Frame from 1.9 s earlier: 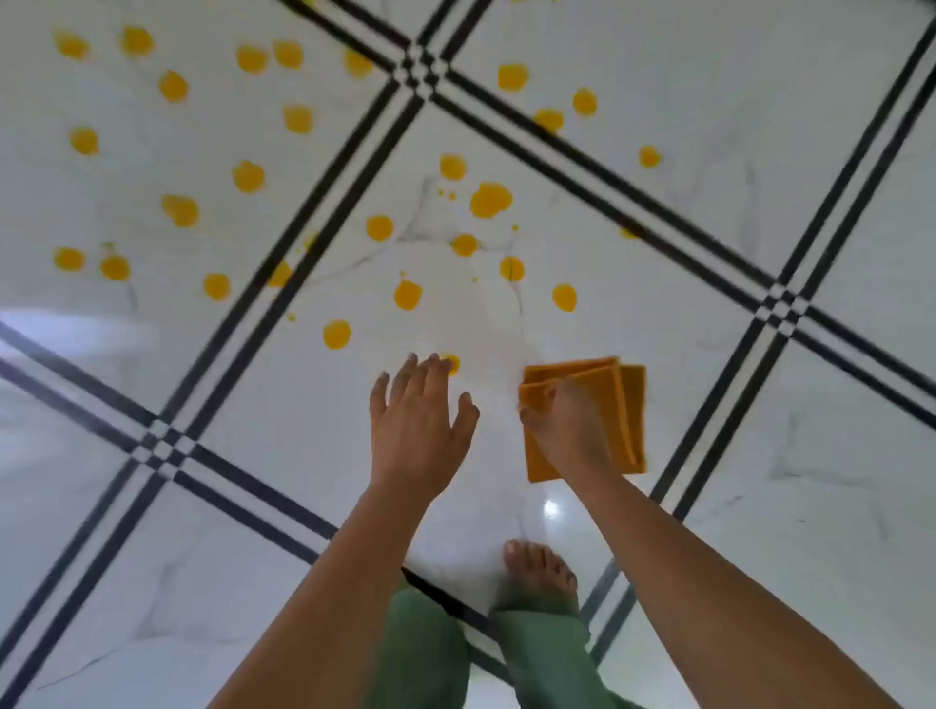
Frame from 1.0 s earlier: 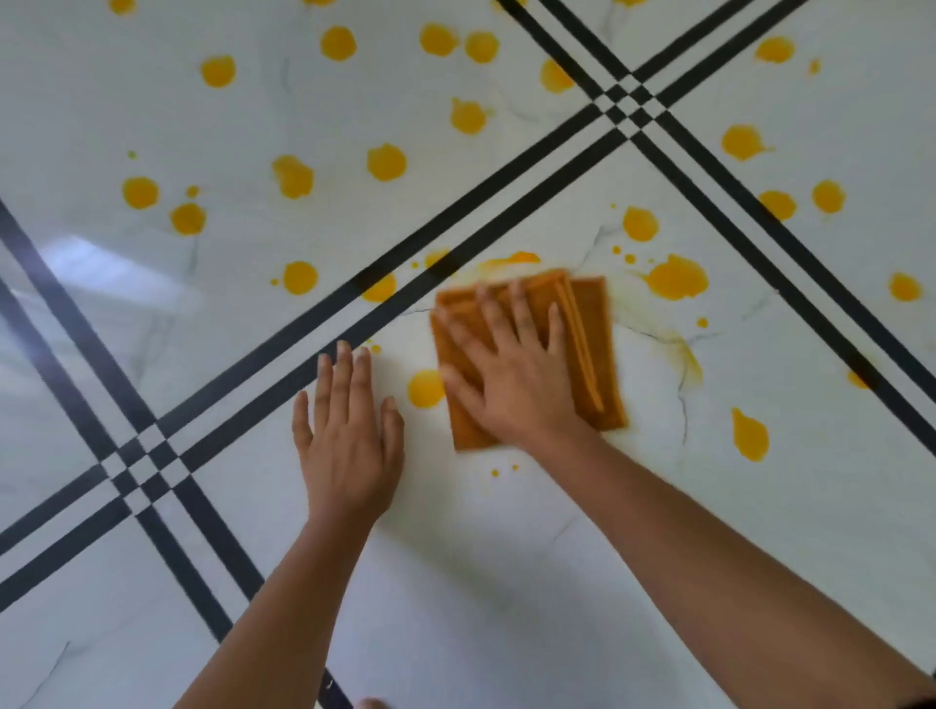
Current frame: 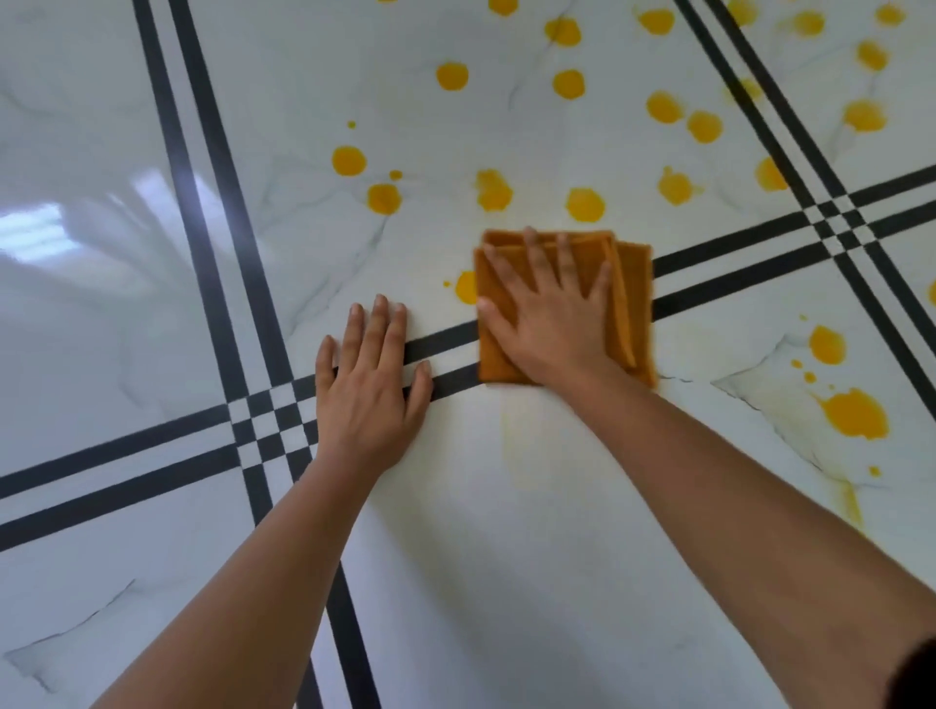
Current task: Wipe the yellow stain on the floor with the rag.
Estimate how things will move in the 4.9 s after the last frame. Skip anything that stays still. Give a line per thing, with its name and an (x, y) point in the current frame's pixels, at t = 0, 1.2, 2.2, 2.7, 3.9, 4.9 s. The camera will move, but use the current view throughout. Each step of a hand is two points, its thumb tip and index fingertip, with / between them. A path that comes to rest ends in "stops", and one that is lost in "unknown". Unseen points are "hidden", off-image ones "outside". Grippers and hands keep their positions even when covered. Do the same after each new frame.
orange cloth rag: (565, 308) (652, 458) (892, 500) (861, 552) outside (906, 273)
left hand: (423, 363)/(395, 301) (517, 404)/(488, 333) (911, 489)/(869, 407) (933, 631)/(907, 514) outside outside
right hand: (483, 298)/(491, 241) (564, 458)/(556, 393) outside outside outside outside

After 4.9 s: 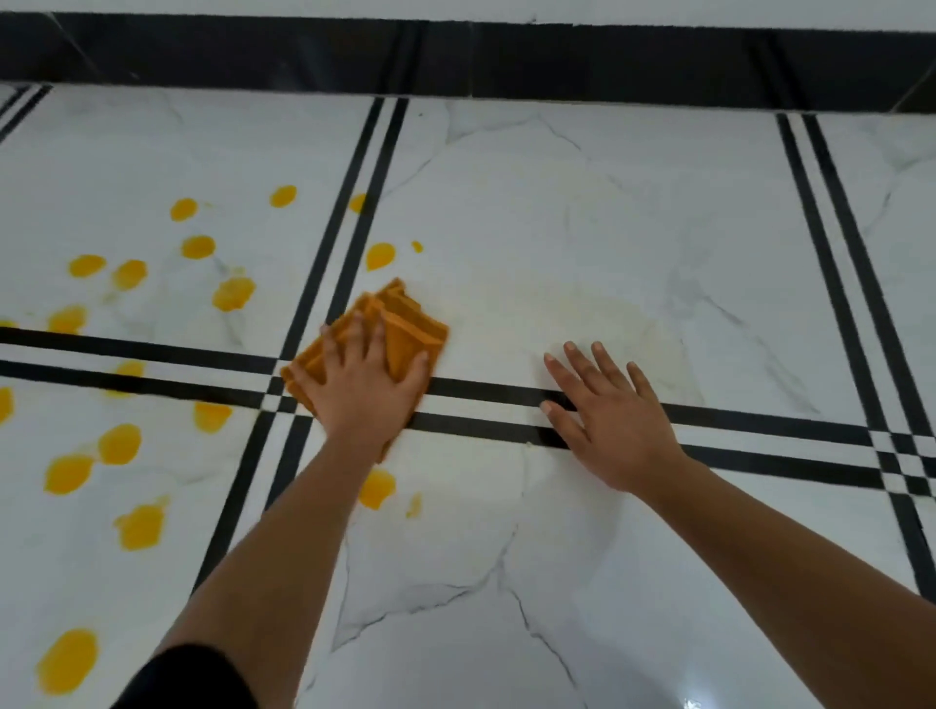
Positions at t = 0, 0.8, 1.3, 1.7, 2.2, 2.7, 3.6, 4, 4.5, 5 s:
orange cloth rag: (367, 363) (331, 442) (318, 432) (341, 312) (387, 222) (374, 247) (352, 260) (298, 256) (260, 264) (262, 220)
left hand: (427, 348)/(383, 308) (356, 434)/(306, 380) (175, 459)/(156, 413) (260, 357)/(231, 331) (301, 277)/(262, 269) (294, 288)/(257, 283) (236, 319)/(188, 313) (195, 317)/(158, 314) (191, 311)/(157, 303) (198, 277)/(143, 273)
right hand: (548, 399)/(549, 348) (395, 390)/(402, 345) (252, 472)/(265, 394) (298, 344)/(286, 323) (336, 236)/(335, 209) (325, 268)/(322, 251) (292, 259)/(334, 217) (266, 287)/(246, 271) (231, 301)/(209, 276) (222, 247)/(214, 216)

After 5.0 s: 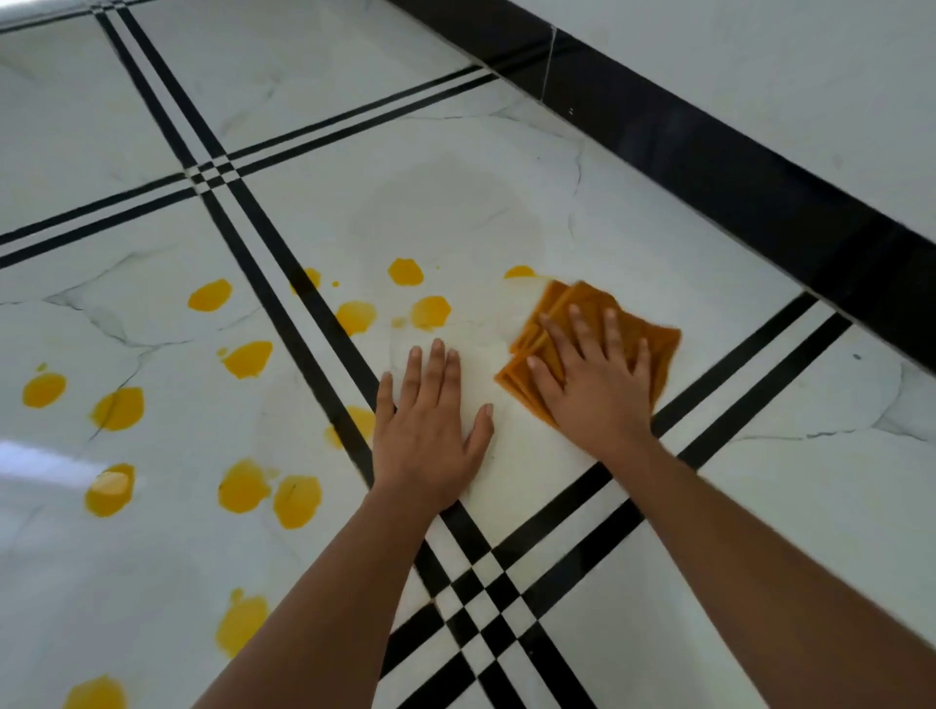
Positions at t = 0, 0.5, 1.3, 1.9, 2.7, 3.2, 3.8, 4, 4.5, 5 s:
orange cloth rag: (589, 360) (564, 338) (583, 370) (594, 455) (342, 472) (352, 537) (267, 632) (195, 605) (181, 697) outside
left hand: (493, 400)/(447, 337) (538, 430)/(445, 334) (523, 430)/(444, 341) (680, 457)/(647, 373) (410, 442)/(344, 385) (433, 545)/(413, 444) (354, 623)/(327, 520) (273, 563)/(212, 489) (269, 653)/(208, 562) (132, 666)/(66, 591)
right hand: (530, 361)/(545, 313) (525, 364)/(505, 318) (533, 381)/(527, 331) (691, 440)/(691, 393) (484, 451)/(484, 388) (475, 452)/(485, 391) (377, 516)/(387, 440) (360, 535)/(368, 454) (330, 546)/(334, 471) (279, 597)/(297, 498)

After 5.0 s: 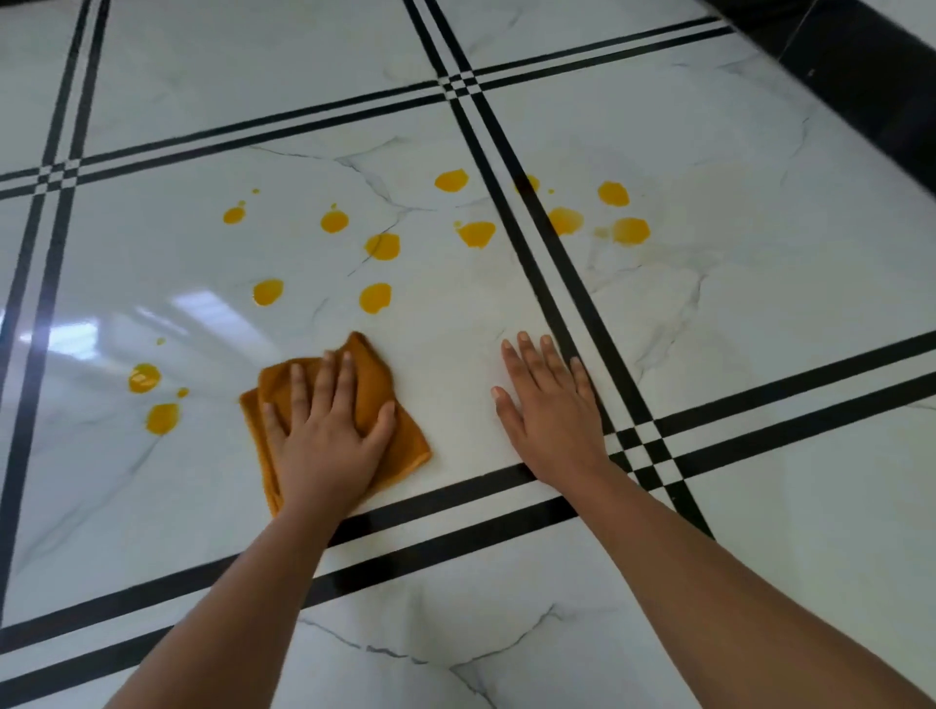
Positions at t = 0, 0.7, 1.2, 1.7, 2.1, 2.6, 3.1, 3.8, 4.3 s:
orange cloth rag: (332, 425) (182, 430) (145, 391) (194, 429) (242, 455) (221, 452) (113, 435) (305, 489) (532, 394)
left hand: (391, 404)/(350, 349) (241, 428)/(227, 361) (195, 373)/(177, 318) (247, 419)/(228, 355) (292, 437)/(271, 381) (97, 468)/(87, 412) (25, 482)/(32, 437) (194, 494)/(221, 417) (373, 417)/(394, 345)
right hand: (501, 388)/(508, 335) (339, 402)/(360, 364) (265, 385)/(328, 342) (312, 404)/(338, 357) (343, 410)/(374, 367) (152, 467)/(180, 398) (57, 473)/(50, 420) (251, 504)/(269, 430) (475, 380)/(518, 333)

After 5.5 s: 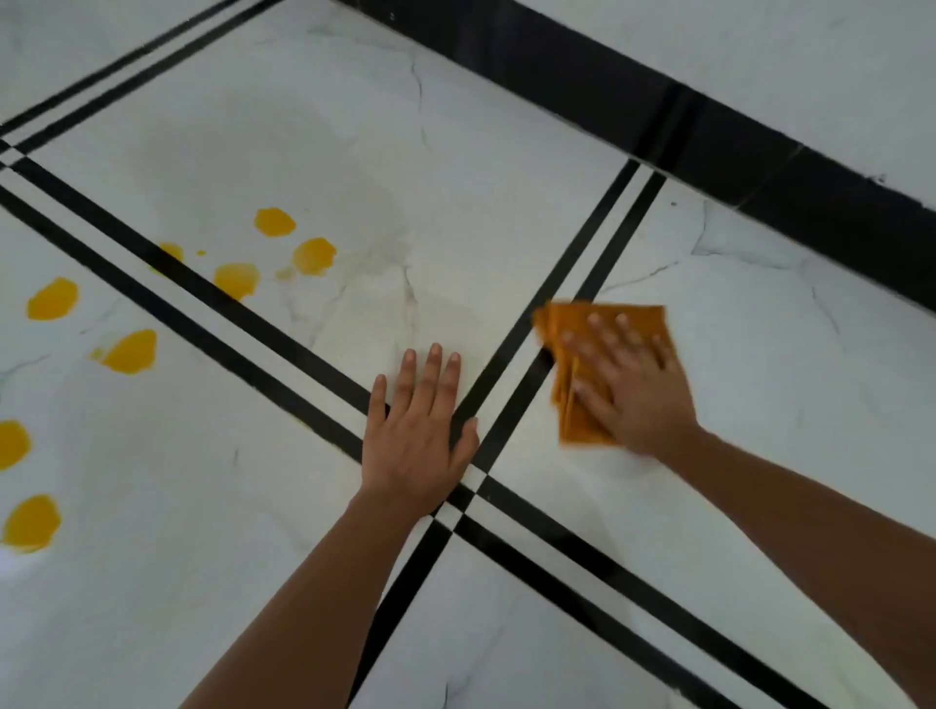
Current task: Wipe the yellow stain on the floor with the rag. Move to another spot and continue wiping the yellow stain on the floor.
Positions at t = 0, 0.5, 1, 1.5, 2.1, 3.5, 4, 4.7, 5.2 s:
orange cloth rag: (608, 371) (576, 480) hidden hidden hidden hidden (10, 147) (226, 255) (244, 293)
left hand: (469, 417)/(447, 357) (442, 576)/(422, 504) unknown
right hand: (578, 374)/(574, 327) (546, 497)/(551, 463) unknown

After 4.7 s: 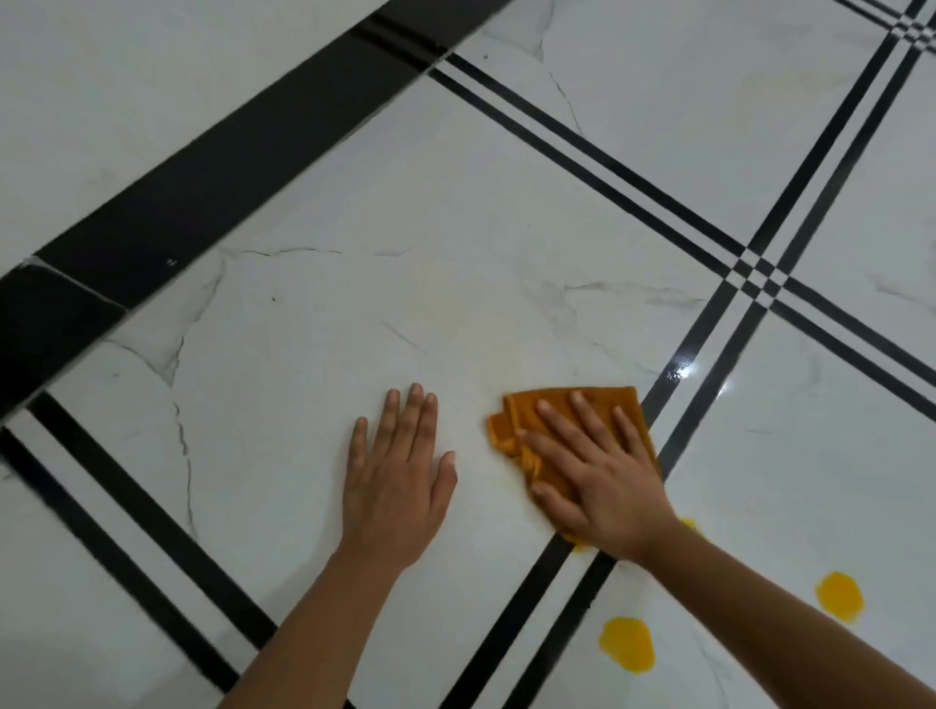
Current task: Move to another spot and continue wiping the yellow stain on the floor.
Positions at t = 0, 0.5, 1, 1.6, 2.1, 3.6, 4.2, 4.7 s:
orange cloth rag: (578, 450) (620, 429) (676, 593) (895, 650) outside (811, 529) (685, 458) (561, 417)
left hand: (443, 444)/(422, 402) (495, 504)/(479, 435) (578, 543)/(571, 469) (718, 610)/(713, 533) (780, 697)/(768, 604) (883, 582)/(875, 491) (745, 504)/(735, 418) (618, 452)/(593, 369)
right hand: (533, 480)/(520, 425) (559, 421)/(578, 372) (611, 598)/(636, 531) (821, 614)/(848, 562) outside/(862, 686) outside (846, 567)/(838, 505) (707, 471)/(705, 411)

